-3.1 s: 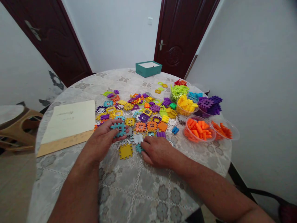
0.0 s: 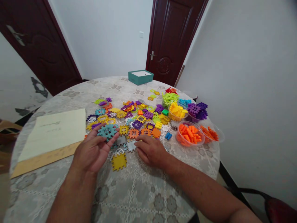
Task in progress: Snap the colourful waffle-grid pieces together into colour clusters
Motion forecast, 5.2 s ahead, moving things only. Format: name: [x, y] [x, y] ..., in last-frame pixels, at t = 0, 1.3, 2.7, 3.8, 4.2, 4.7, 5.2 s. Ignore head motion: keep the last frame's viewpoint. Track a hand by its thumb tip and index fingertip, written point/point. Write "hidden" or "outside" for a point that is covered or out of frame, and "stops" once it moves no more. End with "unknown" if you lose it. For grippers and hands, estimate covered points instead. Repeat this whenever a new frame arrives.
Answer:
stack of teal waffle pieces: [108, 133] [100, 135] [104, 136] [108, 135] [106, 136] [101, 135] [92, 137]
teal waffle piece: hidden hidden hidden hidden [143, 145] [143, 146] [142, 139]
yellow waffle frame piece: hidden hidden [138, 146] [141, 145] [145, 133] [146, 133] hidden
purple waffle frame piece: hidden hidden [130, 148] [130, 148] [135, 128] stops
left hand: [109, 139]/[106, 125] [96, 136]/[97, 127] [104, 137]/[103, 128] [106, 138]/[108, 128] [105, 139]/[107, 127] [99, 137]/[100, 127] [86, 131]/[90, 129]
right hand: [138, 150]/[134, 146] [137, 135]/[136, 132] [127, 121]/[128, 121] [146, 151]/[142, 143] [148, 132]/[147, 131] [147, 153]/[144, 147] [146, 136]/[147, 140]

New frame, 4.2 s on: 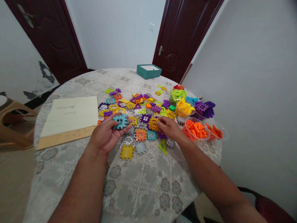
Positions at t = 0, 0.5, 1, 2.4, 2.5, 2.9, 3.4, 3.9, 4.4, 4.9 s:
stack of teal waffle pieces: [121, 121] [116, 121] [108, 121] [94, 120] [95, 120] [98, 121] [99, 121] [86, 120] [123, 126] [113, 123]
teal waffle piece: [151, 135] [151, 136] [152, 128] hidden hidden hidden hidden hidden hidden hidden
teal waffle piece: [119, 112] [119, 112] [119, 112] [124, 118] [124, 118] [124, 110] hidden hidden hidden hidden
left hand: [120, 124]/[121, 114] [114, 122]/[115, 113] [103, 115]/[107, 114] [88, 117]/[87, 113] [90, 117]/[88, 113] [92, 115]/[93, 114] [95, 117]/[92, 113] [80, 117]/[76, 113] [120, 118]/[121, 119] [112, 119]/[110, 115]
right hand: [157, 124]/[155, 123] [155, 142]/[152, 137] [157, 126]/[157, 129] [126, 122]/[125, 119] [126, 121]/[126, 120] [128, 112]/[128, 112] [113, 124]/[110, 124] [122, 133]/[122, 133] [131, 129]/[129, 129] [123, 107]/[120, 105]

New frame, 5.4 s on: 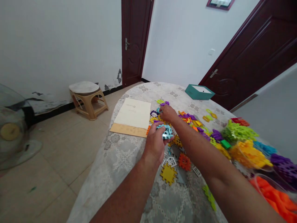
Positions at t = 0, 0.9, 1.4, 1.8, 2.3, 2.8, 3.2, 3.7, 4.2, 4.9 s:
stack of teal waffle pieces: [166, 132] [173, 139] [182, 150] [184, 151] [181, 143] [191, 148] [191, 150] [190, 151] [193, 149] [193, 150]
teal waffle piece: [159, 111] [190, 140] hidden hidden hidden hidden hidden hidden hidden hidden
left hand: [165, 127]/[163, 123] [172, 131]/[171, 129] [183, 140]/[182, 139] [189, 143]/[188, 143] unknown
right hand: [161, 113]/[161, 112] [193, 135]/[191, 137] [189, 148]/[185, 145] [189, 147]/[186, 144] [194, 145]/[186, 139] [198, 147]/[185, 143] [198, 146]/[187, 146] [196, 147]/[189, 148] [199, 146]/[190, 143] [197, 146]/[189, 144]

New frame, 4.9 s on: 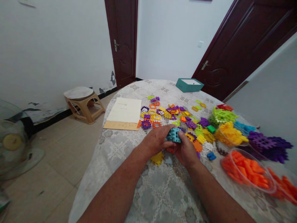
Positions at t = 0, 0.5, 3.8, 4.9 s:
stack of teal waffle pieces: [174, 135] [176, 133] [241, 123] [243, 125]
left hand: [174, 145]/[176, 128] [175, 138]/[175, 127] unknown
right hand: [177, 131]/[172, 130] [180, 132]/[176, 126] [248, 125]/[246, 121] [172, 145]/[173, 132]

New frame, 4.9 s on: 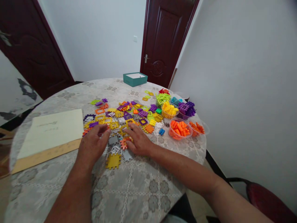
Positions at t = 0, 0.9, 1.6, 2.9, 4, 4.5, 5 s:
left hand: [110, 130]/[108, 128] [121, 164]/[111, 146] [123, 148]/[116, 138] [122, 140]/[118, 133] [118, 141]/[119, 140] [116, 140]/[116, 141] [112, 141]/[113, 141]
right hand: [127, 142]/[125, 131] [149, 150]/[147, 141] [145, 157]/[146, 141] [140, 144]/[137, 139] [133, 127]/[133, 125] [133, 126]/[134, 124] [139, 121]/[139, 120]

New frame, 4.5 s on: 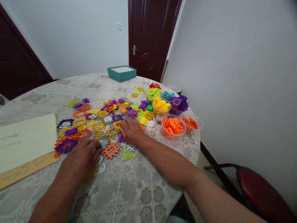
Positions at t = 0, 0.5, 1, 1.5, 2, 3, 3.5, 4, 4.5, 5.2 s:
left hand: [100, 149]/[100, 149] [93, 151]/[95, 150] [91, 152]/[94, 150] [89, 151]/[92, 150] [88, 146]/[90, 143] [110, 155]/[107, 153] [104, 153]/[104, 148] [104, 153]/[105, 148] [104, 153]/[105, 149] [115, 157]/[115, 142]
right hand: [119, 129]/[121, 127] [127, 123]/[127, 122] [131, 122]/[127, 119] [125, 130]/[123, 129] [125, 129]/[123, 128] [133, 121]/[139, 115] [136, 119]/[142, 114] [134, 118]/[139, 114] [131, 122]/[138, 120] [136, 120]/[142, 120]

